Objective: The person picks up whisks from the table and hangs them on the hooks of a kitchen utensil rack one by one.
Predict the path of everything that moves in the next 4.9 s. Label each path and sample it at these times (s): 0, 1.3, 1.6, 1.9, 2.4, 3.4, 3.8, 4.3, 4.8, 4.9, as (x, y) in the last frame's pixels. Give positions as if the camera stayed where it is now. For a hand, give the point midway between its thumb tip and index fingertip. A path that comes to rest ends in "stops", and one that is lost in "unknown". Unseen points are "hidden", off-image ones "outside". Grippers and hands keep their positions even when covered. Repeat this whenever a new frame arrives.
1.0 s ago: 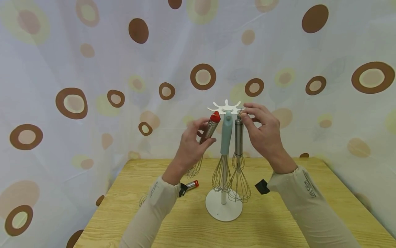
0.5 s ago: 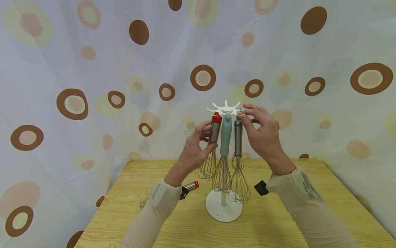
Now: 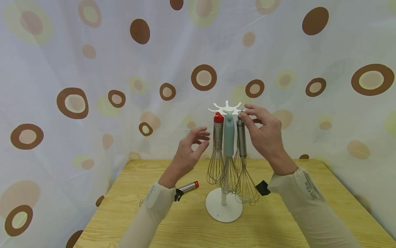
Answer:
steel whisk with red cap: (181, 190) (181, 190) (184, 188) (184, 188) (188, 183) (189, 173) (189, 170) (195, 153) (200, 143) (201, 143)
left hand: (212, 135) (194, 182) (192, 185) (192, 187) (196, 181) (200, 164) (201, 155) (205, 136) (208, 127) (209, 126)

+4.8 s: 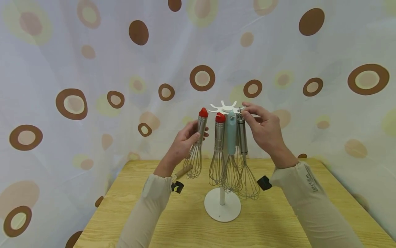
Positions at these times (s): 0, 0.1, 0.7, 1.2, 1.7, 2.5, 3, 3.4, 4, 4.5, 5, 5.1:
steel whisk with red cap: (199, 143) (200, 143) (202, 143) (205, 144) (207, 143) (208, 148) stops
wooden-handled whisk: (176, 176) (176, 176) (176, 176) (176, 176) (176, 176) (176, 176) (173, 175) (173, 175) (175, 175) (177, 177) (177, 164) (178, 160)
left hand: (207, 127) (208, 126) (211, 126) (213, 127) (212, 131) (192, 159) (189, 166) (191, 166) (194, 167) (194, 171) (192, 152) (192, 148)

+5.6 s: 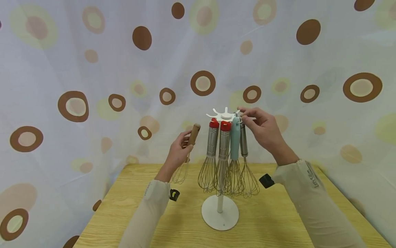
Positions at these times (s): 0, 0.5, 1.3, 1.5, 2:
wooden-handled whisk: (188, 151) (193, 145) (200, 140) (202, 140) (204, 141)
left hand: (197, 137) (200, 131) (207, 126) (209, 128) (211, 130)

